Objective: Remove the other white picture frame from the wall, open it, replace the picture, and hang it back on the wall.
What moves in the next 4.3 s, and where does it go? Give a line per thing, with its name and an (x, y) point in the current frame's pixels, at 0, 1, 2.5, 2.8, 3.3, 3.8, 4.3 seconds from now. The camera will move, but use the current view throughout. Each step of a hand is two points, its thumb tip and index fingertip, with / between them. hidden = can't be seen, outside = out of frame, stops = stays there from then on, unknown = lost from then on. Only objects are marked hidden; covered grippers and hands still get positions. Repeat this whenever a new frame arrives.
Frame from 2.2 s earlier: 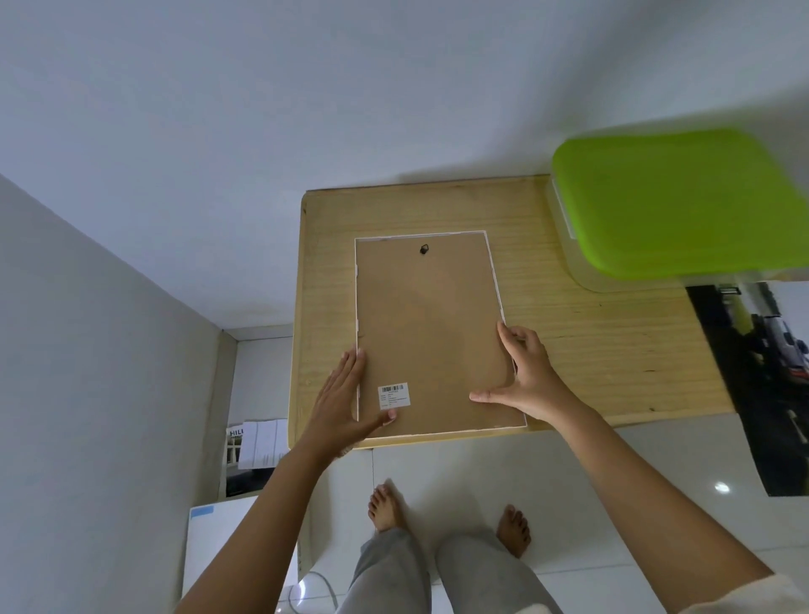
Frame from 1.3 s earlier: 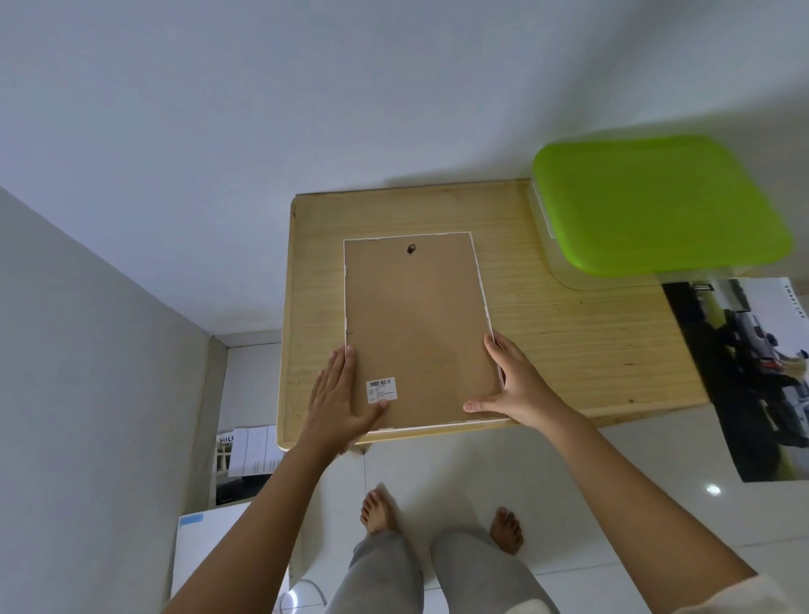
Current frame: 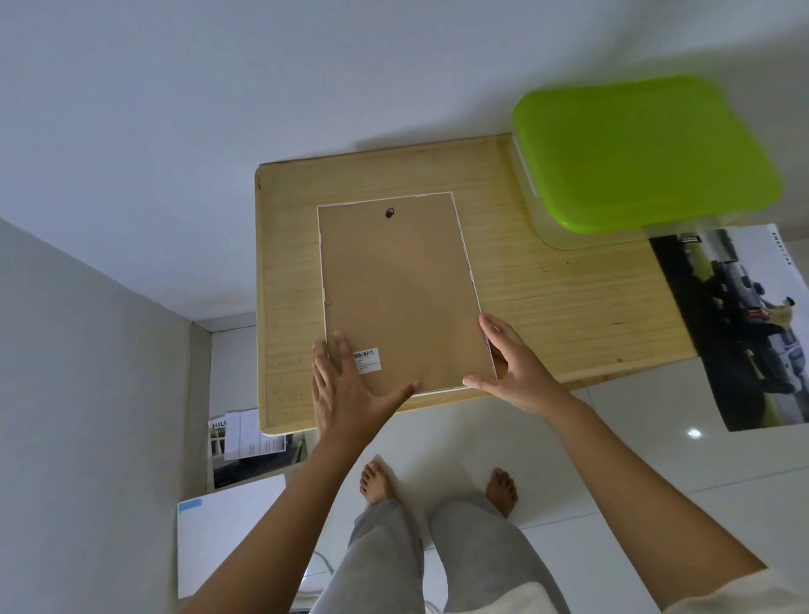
white A4 document frame: (399, 294) (401, 294) (327, 128) (303, 63) outside outside outside
left hand: (418, 381)/(334, 328) (379, 347)/(328, 313) (192, 74)/(139, 13) outside unknown
right hand: (462, 378)/(478, 313) (454, 324)/(474, 290) (303, 204)/(286, 165) (421, 11)/outside unknown

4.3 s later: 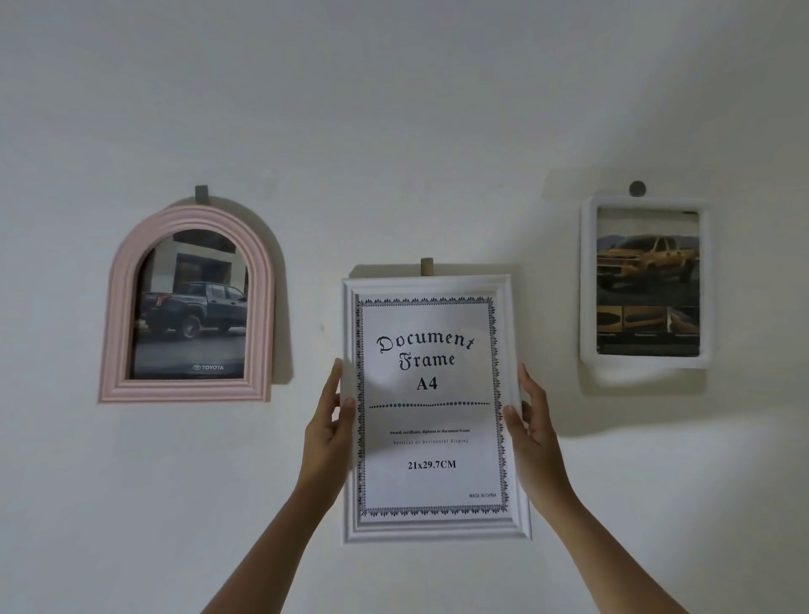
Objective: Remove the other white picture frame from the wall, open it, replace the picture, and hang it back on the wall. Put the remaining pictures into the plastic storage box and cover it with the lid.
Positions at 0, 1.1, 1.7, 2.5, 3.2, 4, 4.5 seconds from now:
white A4 document frame: (430, 404) (429, 394) (441, 497) stops
left hand: (356, 396)/(343, 360) (362, 406)/(338, 367) (362, 406)/(338, 371) outside outside outside outside
right hand: (504, 408)/(514, 367) (506, 421)/(520, 379) (533, 442)/(538, 399) outside outside outside outside

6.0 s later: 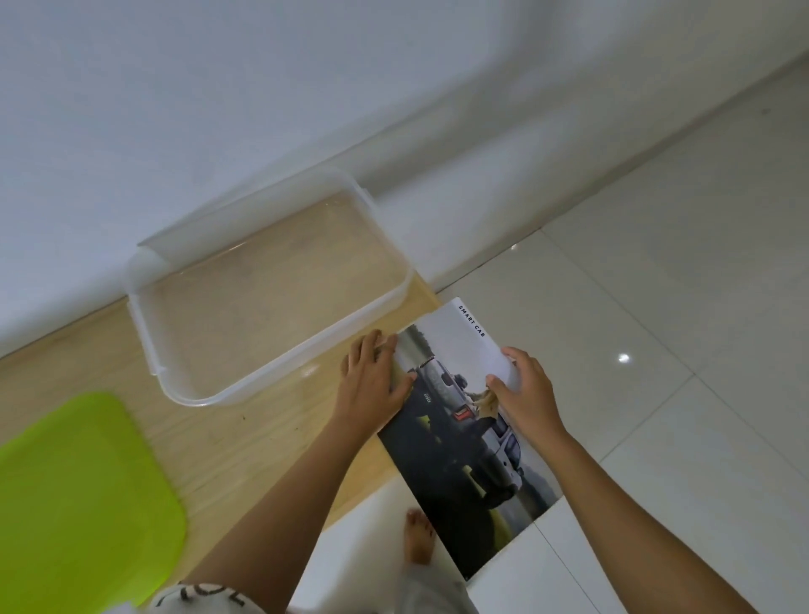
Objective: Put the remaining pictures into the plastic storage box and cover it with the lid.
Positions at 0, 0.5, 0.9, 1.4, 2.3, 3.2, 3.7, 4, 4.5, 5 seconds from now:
green plastic lid: (76, 513) (76, 513) (76, 513) (76, 513) (76, 513) (100, 539) (106, 531) (89, 432) (296, 305) (309, 292)
pickup truck picture: (465, 430) (481, 440) (415, 354) (260, 304) (276, 295) (290, 302) stops
left hand: (411, 367)/(393, 333) (427, 397)/(426, 374) (342, 326)/(341, 291) (171, 324)/(152, 301) (229, 337)/(188, 321) outside outside outside (183, 346)/(117, 338) (212, 313)/(147, 306)
right hand: (488, 373)/(502, 349) (503, 382)/(510, 353) (465, 294)/(460, 260) (337, 222)/(332, 195) (326, 254)/(328, 224) (72, 499)/(80, 431) (73, 538)/(129, 439) (61, 433)/(120, 322) (323, 277)/(358, 213) (335, 249)/(372, 216)

